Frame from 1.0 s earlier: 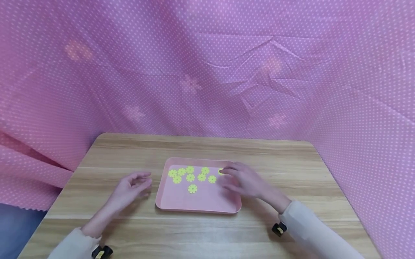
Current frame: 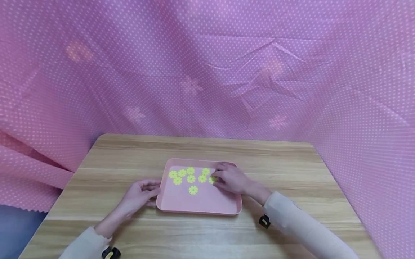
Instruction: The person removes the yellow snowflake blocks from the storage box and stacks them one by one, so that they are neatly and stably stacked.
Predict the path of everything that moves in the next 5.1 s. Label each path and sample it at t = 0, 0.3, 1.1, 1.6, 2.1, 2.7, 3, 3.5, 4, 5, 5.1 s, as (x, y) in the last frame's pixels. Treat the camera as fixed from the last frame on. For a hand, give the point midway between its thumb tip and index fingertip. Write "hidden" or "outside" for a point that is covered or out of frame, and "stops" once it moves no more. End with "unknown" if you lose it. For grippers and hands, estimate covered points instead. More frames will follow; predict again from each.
yellow snowflake block: (213, 181) (212, 181) (211, 182) (213, 183) (225, 180) (247, 172) (253, 174) (255, 177) (256, 179) hidden hidden
right hand: (209, 181) (208, 182) (208, 182) (212, 181) (222, 178) (246, 170) (250, 171) (253, 175) (254, 175) (238, 170) (235, 170)

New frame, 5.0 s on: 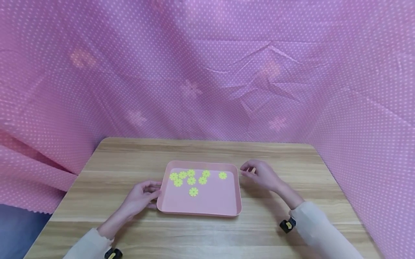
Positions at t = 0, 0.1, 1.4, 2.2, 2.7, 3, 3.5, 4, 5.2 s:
yellow snowflake block: (222, 176) (222, 176) (223, 174) (216, 179) (215, 180) (214, 179) (216, 180) (215, 180) (242, 172)
right hand: (239, 171) (236, 171) (220, 176) (211, 180) (210, 180) (210, 180) (212, 178) (212, 178) (241, 170)

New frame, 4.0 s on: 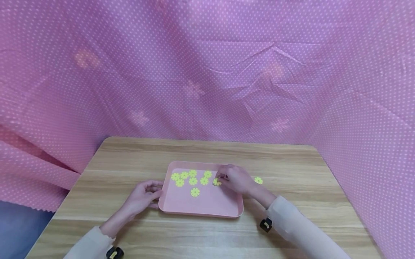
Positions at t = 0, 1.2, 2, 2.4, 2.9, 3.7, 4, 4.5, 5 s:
yellow snowflake block: (217, 182) (244, 173) (257, 178) stops
right hand: (214, 179) (243, 172) (257, 176) (257, 178) (258, 177) (257, 177) (257, 178) (258, 177) (247, 171)

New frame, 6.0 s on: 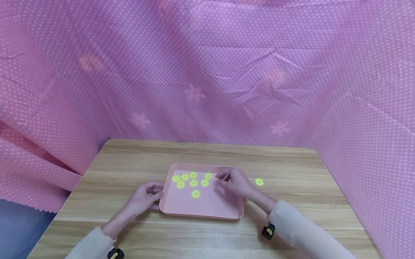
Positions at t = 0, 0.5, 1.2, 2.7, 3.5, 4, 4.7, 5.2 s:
yellow snowflake block: (208, 176) (208, 176) (207, 181) (211, 189) (216, 187) (225, 181) (244, 173) (257, 174)
right hand: (214, 180) (209, 179) (205, 181) (209, 187) (214, 185) (224, 179) (244, 172) (257, 173)

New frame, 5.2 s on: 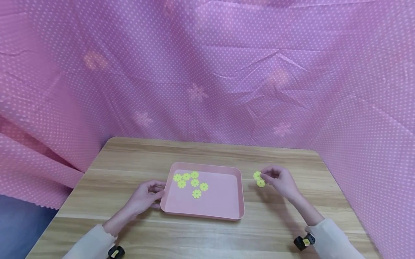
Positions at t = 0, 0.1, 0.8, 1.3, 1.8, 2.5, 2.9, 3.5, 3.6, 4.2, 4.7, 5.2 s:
yellow snowflake block: (257, 176) (259, 177) (261, 186) stops
right hand: (258, 175) (259, 176) (262, 184) (261, 184) (261, 183) (261, 184) (261, 183) (261, 182) (260, 181) (242, 176) (222, 181) (209, 183)

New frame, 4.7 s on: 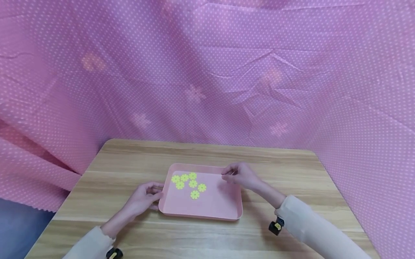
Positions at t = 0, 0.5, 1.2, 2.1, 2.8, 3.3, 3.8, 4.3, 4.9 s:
yellow snowflake block: (202, 188) (202, 188) (202, 188) (202, 186) (206, 184) (209, 179) (218, 174) (230, 170) (245, 170)
right hand: (220, 177) (208, 178) (200, 186) (199, 187) (205, 182) (209, 177) (218, 172) (230, 169) (246, 169)

